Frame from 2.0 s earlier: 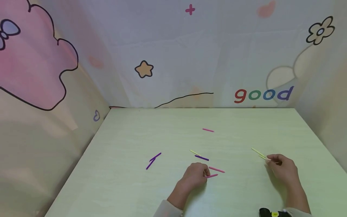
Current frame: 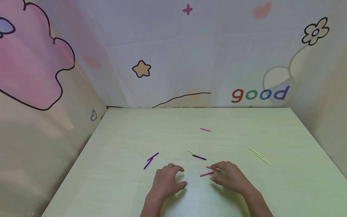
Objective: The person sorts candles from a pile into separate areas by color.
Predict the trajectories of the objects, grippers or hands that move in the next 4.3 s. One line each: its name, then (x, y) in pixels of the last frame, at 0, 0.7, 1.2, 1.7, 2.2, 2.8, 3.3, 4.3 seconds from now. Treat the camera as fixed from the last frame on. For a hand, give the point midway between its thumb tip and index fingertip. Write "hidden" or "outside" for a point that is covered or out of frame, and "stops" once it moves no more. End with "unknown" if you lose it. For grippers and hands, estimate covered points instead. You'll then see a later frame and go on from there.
pink candle: (207, 174) (207, 176) (208, 180) (208, 173) (214, 162) (217, 148) (214, 140) (212, 133)
left hand: (186, 172) (180, 171) (178, 172) (177, 166) (183, 161) (189, 158) (192, 153) (192, 148)
right hand: (210, 169) (206, 170) (208, 174) (208, 168) (215, 158) (216, 146) (214, 138) (211, 131)

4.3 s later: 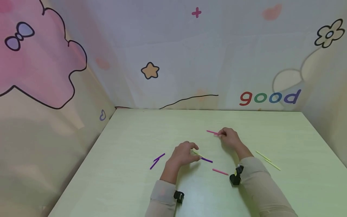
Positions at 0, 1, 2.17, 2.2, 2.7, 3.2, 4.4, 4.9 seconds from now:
left hand: (199, 150) (201, 149) (195, 156) (195, 156) (198, 157) (199, 156) (197, 159) (197, 160)
right hand: (218, 133) (217, 132) (216, 146) (216, 146) (213, 150) (211, 150) (207, 150) (204, 152)

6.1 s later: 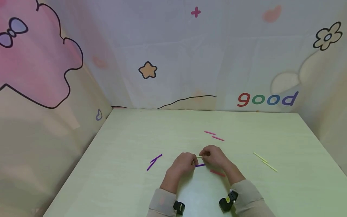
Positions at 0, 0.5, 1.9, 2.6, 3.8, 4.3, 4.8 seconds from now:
purple candle: (199, 165) (196, 166) (172, 161) (159, 163) (157, 164) stops
left hand: (195, 162) (192, 162) (170, 160) (160, 161) (159, 162) (160, 162) (164, 162)

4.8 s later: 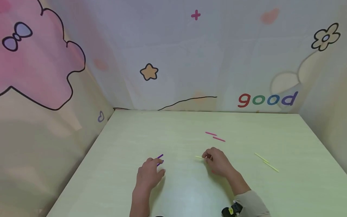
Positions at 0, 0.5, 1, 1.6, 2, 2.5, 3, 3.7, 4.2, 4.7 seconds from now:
yellow candle: (201, 157) (213, 159) (224, 160) (238, 161) (249, 163) (258, 165) (269, 167) (279, 173) (282, 175) (282, 175)
left hand: (165, 163) (178, 163) (187, 163) (197, 165) (202, 165) (207, 166) (211, 167) (218, 169) (218, 169) (214, 168)
right hand: (204, 155) (216, 156) (226, 158) (239, 159) (248, 161) (259, 163) (270, 165) (279, 170) (274, 167) (257, 163)

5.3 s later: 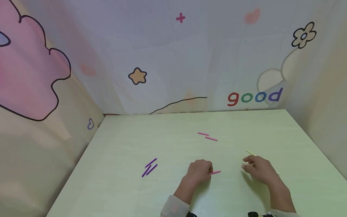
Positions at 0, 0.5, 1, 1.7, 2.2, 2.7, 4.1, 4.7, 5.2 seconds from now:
pink candle: (214, 173) (213, 173) (214, 173) (214, 173) (216, 174) (215, 171) (179, 172) (169, 172) (160, 172)
left hand: (209, 169) (209, 171) (202, 171) (210, 169) (213, 170) (212, 168) (179, 170) (169, 169) (159, 168)
right hand: (241, 160) (237, 161) (227, 163) (231, 162) (230, 163) (230, 161) (201, 165) (191, 164) (184, 167)

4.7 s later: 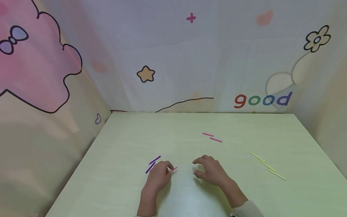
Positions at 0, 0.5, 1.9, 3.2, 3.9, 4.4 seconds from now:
pink candle: (172, 171) (163, 170) (165, 176) (165, 178) (179, 168) (190, 159)
left hand: (172, 167) (163, 166) (163, 171) (156, 170) (165, 163) (175, 158)
right hand: (195, 164) (188, 166) (182, 169) (171, 171) (186, 162) (195, 155)

